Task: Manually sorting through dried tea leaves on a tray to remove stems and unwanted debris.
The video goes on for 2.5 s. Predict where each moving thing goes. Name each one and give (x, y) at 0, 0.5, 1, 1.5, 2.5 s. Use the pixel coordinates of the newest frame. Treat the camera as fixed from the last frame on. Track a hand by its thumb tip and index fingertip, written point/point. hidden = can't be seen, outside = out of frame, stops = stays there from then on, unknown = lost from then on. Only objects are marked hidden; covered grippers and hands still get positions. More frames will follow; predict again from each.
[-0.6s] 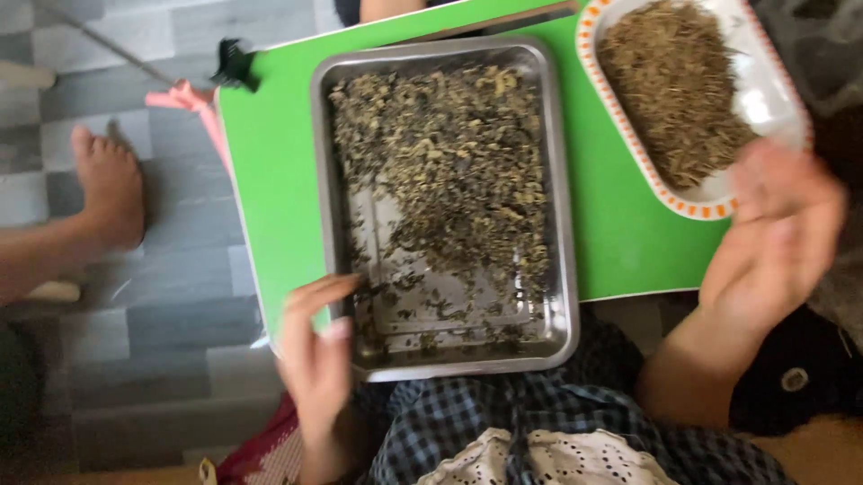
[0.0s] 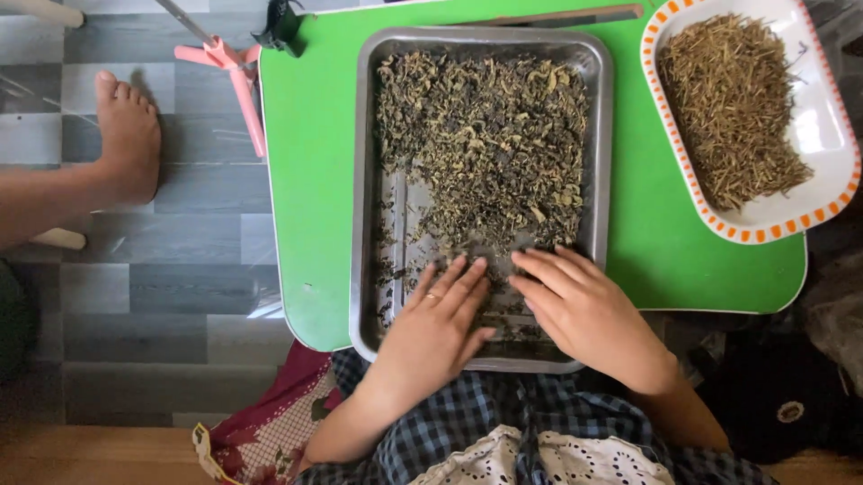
left hand: (500, 336)/(493, 283) (447, 307)/(439, 273) (458, 310)/(449, 278) (469, 306)/(464, 273) (484, 317)/(482, 320)
right hand: (530, 302)/(512, 281) (518, 250)/(502, 224) (516, 242)/(515, 239) (504, 252)/(508, 253) (496, 320)/(493, 290)

